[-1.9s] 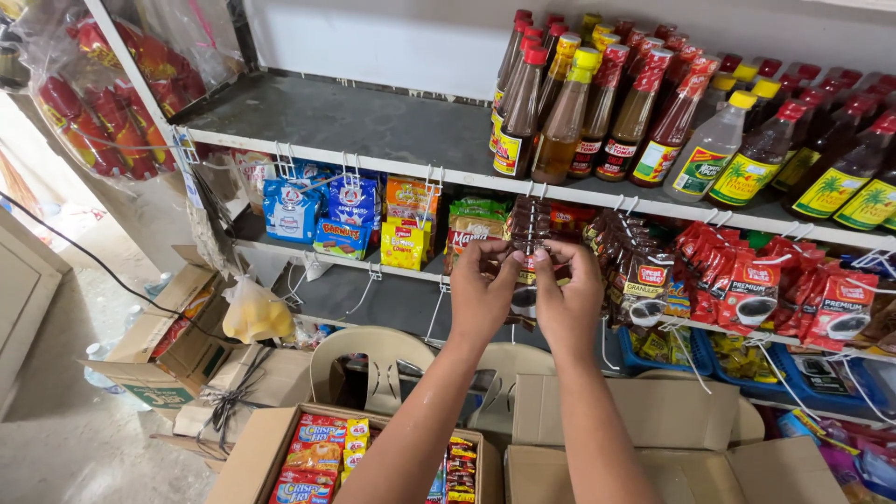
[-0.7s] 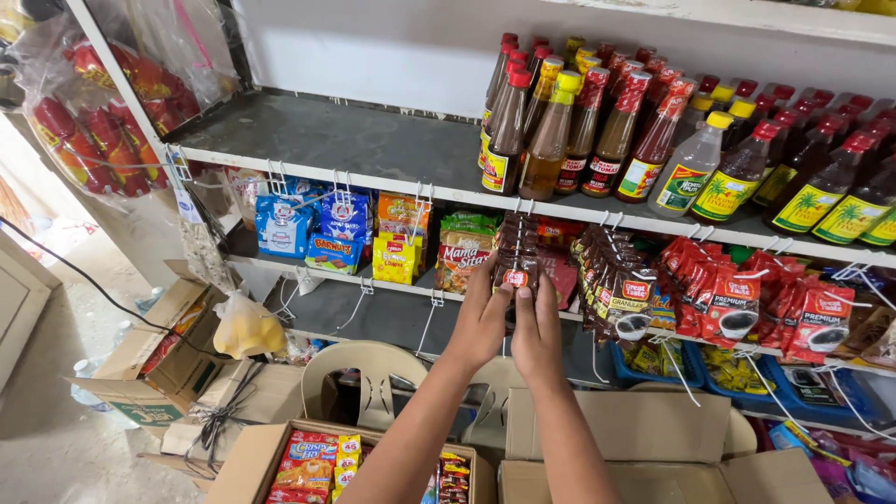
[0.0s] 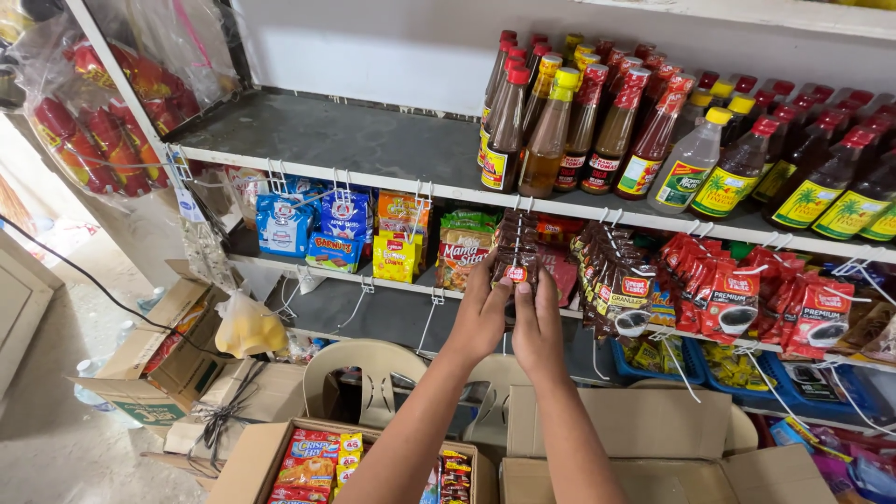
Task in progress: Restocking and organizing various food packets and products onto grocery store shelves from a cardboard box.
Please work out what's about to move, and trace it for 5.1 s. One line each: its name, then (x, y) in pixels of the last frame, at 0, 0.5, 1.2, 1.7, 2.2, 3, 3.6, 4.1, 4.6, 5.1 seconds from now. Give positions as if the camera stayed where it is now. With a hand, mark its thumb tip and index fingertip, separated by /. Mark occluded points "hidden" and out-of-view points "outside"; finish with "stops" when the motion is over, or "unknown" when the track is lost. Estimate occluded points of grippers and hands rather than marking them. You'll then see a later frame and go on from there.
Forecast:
brown Great Taste coffee sachet: hidden hidden outside outside outside (490, 425) (565, 407) (582, 408) (608, 391) (672, 354)
left hand: (504, 281)/(494, 249) (490, 302)/(474, 275) outside outside outside (480, 418)/(484, 423) (550, 394)/(552, 384) (566, 400)/(570, 390) (593, 385)/(594, 375) (659, 333)/(656, 326)
right hand: (524, 283)/(530, 259) (529, 321)/(545, 287) (439, 470)/(440, 454) outside outside (494, 419)/(496, 408) (571, 399)/(569, 388) (595, 409)/(594, 387) (618, 392)/(621, 368) (674, 355)/(697, 318)

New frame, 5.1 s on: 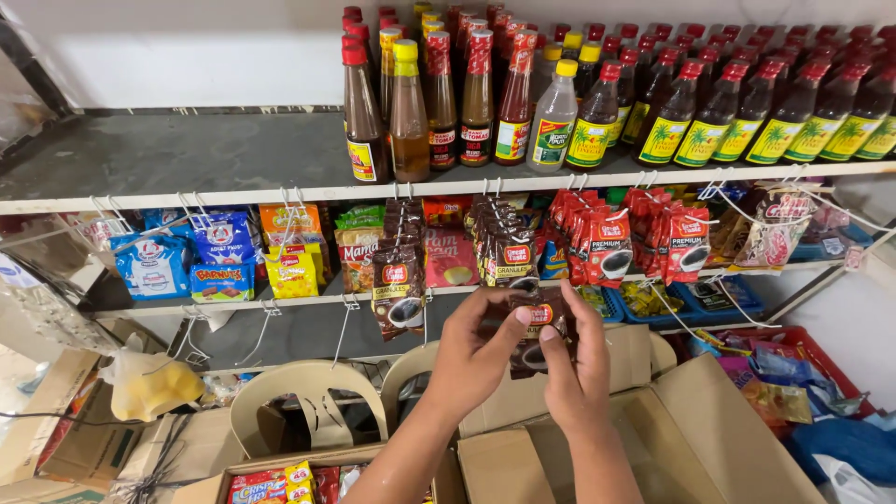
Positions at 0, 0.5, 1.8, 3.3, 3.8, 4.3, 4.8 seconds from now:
brown Great Taste coffee sachet: (536, 332) (543, 330) (526, 271) (519, 275) (523, 272) (518, 295) (518, 295)
left hand: (523, 312)/(523, 303) (544, 304)/(540, 301) (515, 286)/(498, 253) (503, 287)/(492, 258) (512, 299)/(488, 261) (476, 435)/(463, 400) outside
right hand: (546, 327)/(562, 284) (554, 318)/(563, 282) (536, 273)/(545, 241) (527, 275)/(538, 246) (535, 279)/(543, 250) (502, 404)/(504, 383) (372, 495)/(373, 492)

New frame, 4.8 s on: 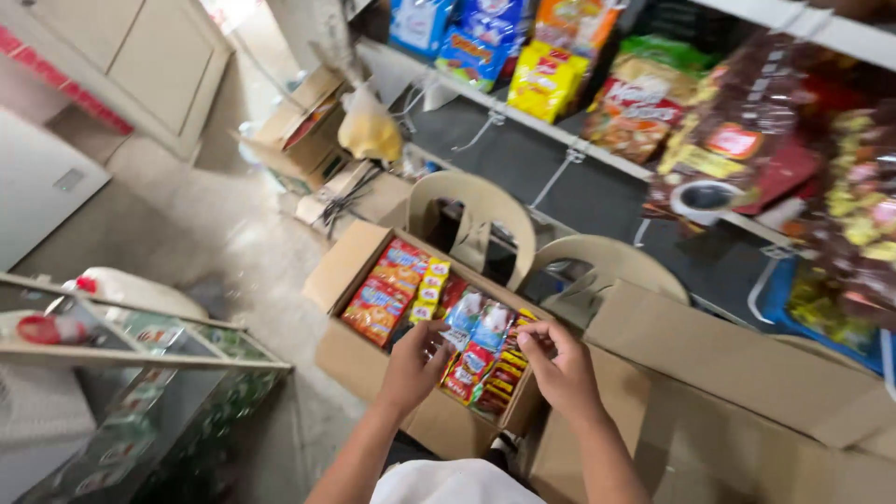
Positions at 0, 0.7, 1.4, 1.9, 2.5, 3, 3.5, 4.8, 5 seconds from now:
yellow Blend 45 coffee sachet: (421, 314) (421, 314) (424, 319) (449, 330) (439, 352) (402, 284) (394, 228) (445, 146) (448, 141)
left hand: (449, 345)/(446, 330) (431, 345)/(425, 338) (431, 361)/(418, 338) (447, 356)/(449, 349) (434, 357)/(443, 359) (416, 297)/(425, 294) (417, 259)/(429, 204) (450, 194)/(463, 110) (453, 189)/(466, 103)
right hand: (522, 335)/(522, 331) (445, 357)/(449, 350) (437, 348)/(437, 349) (465, 354)/(470, 351) (448, 370)/(452, 358) (424, 309)/(451, 285) (450, 264)/(493, 232) (490, 211)/(555, 142) (492, 207)/(558, 138)

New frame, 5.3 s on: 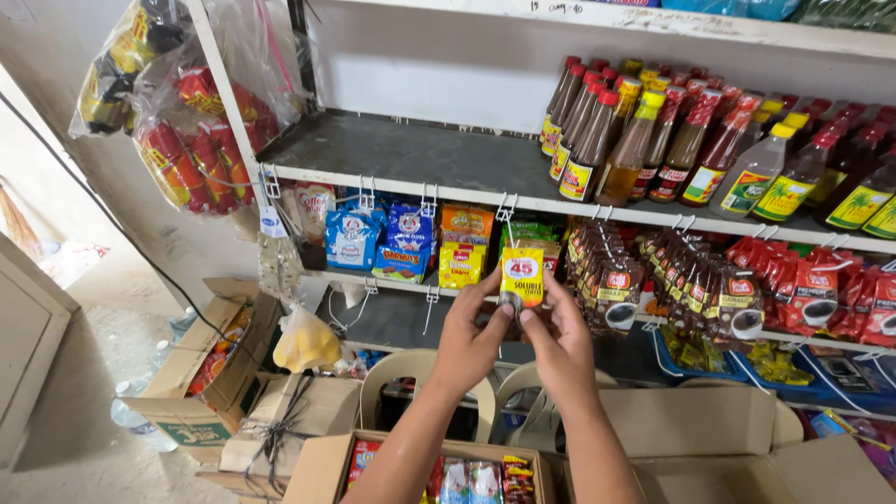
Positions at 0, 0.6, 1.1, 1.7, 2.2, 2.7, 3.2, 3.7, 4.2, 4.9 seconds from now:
yellow Blend 45 coffee sachet: (521, 280) (518, 269) (513, 269) (510, 270) (510, 256) (508, 238) (507, 226) stops
left hand: (506, 308)/(502, 269) (505, 296)/(500, 259) (500, 295)/(495, 262) (500, 297)/(495, 262) (500, 282)/(495, 248) (498, 262)/(494, 232) (496, 251)/(490, 222) (494, 254)/(487, 223) (439, 413)/(435, 411) outside
right hand: (525, 314)/(542, 272) (523, 301)/(537, 262) (517, 301)/(530, 263) (511, 299)/(524, 267) (509, 285)/(525, 254) (507, 266)/(524, 238) (504, 254)/(521, 226) (505, 257)/(523, 228) (494, 388)/(493, 381) outside

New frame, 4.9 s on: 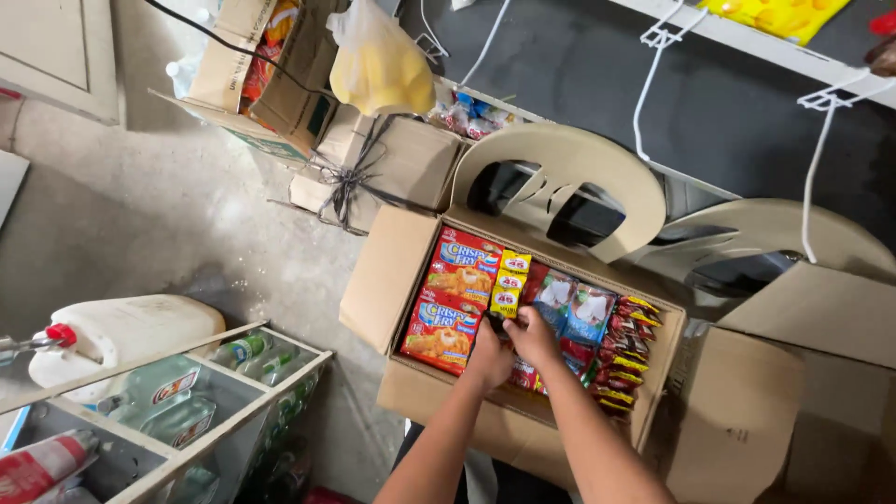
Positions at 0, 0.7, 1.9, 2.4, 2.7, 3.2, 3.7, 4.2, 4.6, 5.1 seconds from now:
yellow Blend 45 coffee sachet: (504, 304) (535, 332) outside outside outside hidden hidden hidden hidden hidden
left hand: (512, 336)/(496, 312) (516, 339)/(505, 336) (694, 489)/(694, 460) outside/(813, 481) outside unknown
right hand: (506, 319)/(515, 308) (531, 338)/(533, 324) outside/(872, 479) outside outside unknown

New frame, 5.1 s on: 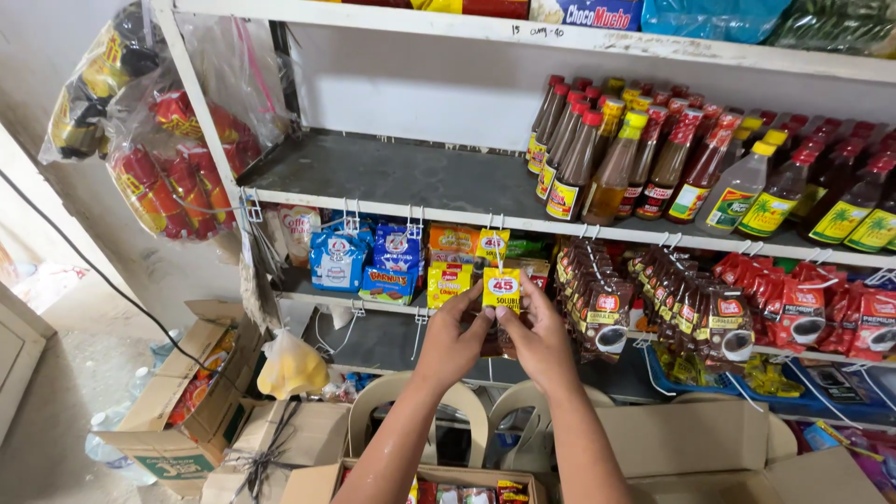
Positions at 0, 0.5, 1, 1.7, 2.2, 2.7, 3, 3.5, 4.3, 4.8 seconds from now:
yellow Blend 45 coffee sachet: (501, 294) (497, 287) (497, 265) (495, 248) (496, 250) (492, 257) stops
left hand: (490, 313)/(483, 284) (485, 305)/(483, 275) (486, 283)/(478, 257) (491, 268)/(479, 242) (490, 274)/(477, 250) (481, 331)/(489, 324) (470, 380)/(476, 373) (461, 423)/(466, 416) (438, 495)/(443, 488) outside
right hand: (499, 309)/(518, 270) (494, 305)/(516, 266) (494, 283)/(518, 246) (492, 267)/(515, 235) (499, 279)/(520, 250) (489, 330)/(504, 299) (478, 379)/(484, 349) (467, 421)/(472, 392) (443, 493)/(443, 467) outside

